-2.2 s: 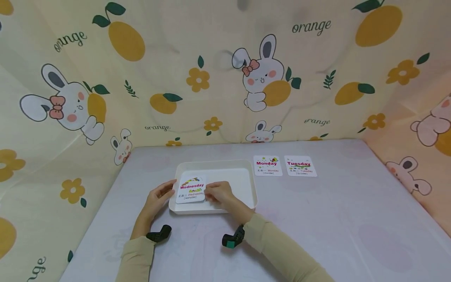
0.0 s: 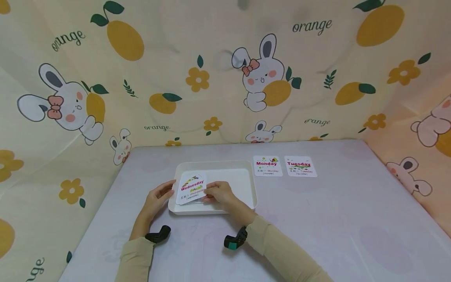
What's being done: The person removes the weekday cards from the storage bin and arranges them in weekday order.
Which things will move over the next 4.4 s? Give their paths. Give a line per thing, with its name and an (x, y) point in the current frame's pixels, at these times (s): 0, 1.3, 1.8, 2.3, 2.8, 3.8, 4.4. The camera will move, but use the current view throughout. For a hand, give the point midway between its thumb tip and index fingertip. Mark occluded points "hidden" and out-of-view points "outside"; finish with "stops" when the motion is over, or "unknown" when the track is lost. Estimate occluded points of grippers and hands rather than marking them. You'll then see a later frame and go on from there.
Wednesday flashcard: (192, 188) (202, 184) (211, 179) (221, 180) (230, 178) (254, 168) (269, 163)
right hand: (208, 190) (221, 188) (231, 184) (241, 184) (250, 182) (273, 174) (289, 169)

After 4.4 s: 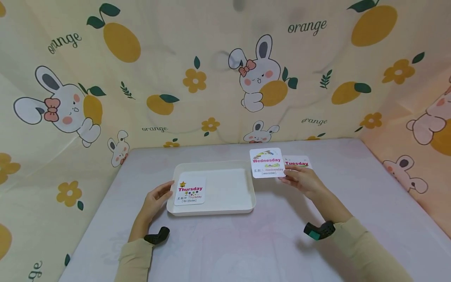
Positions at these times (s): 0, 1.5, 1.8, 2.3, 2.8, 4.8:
Wednesday flashcard: (267, 163) (301, 159) (307, 160) hidden hidden hidden
right hand: (286, 169) (320, 164) (326, 164) unknown

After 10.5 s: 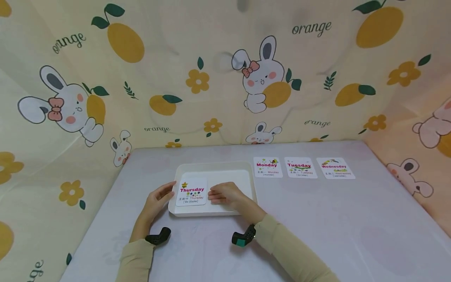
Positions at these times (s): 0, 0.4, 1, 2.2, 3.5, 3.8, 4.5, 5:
Thursday flashcard: (192, 191) (192, 191) (191, 190) (190, 190) (201, 186) (208, 187) (226, 187) (239, 190)
right hand: (214, 189) (213, 189) (211, 189) (206, 188) (219, 186) (226, 187) (245, 187) (259, 188)

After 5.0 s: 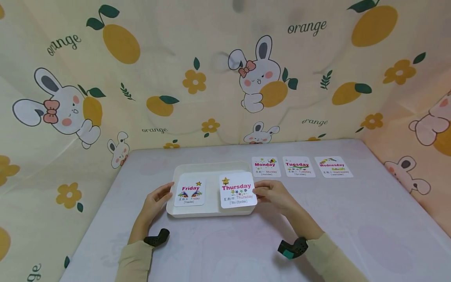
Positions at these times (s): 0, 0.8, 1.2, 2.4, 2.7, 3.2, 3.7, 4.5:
Thursday flashcard: (237, 190) (262, 187) (269, 189) (272, 195) stops
right hand: (257, 188) (279, 186) (286, 188) (289, 194) (289, 194) (289, 197) (289, 196) (271, 190)

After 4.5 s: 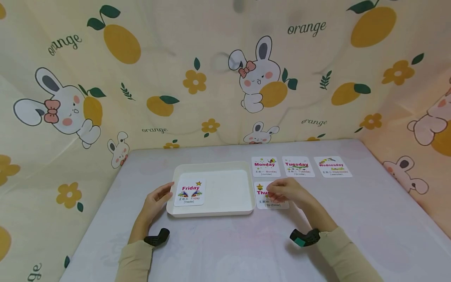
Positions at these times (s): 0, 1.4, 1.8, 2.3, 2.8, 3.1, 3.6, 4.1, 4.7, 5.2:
right hand: (271, 189) (231, 193) (221, 193) (214, 192) (210, 191) stops

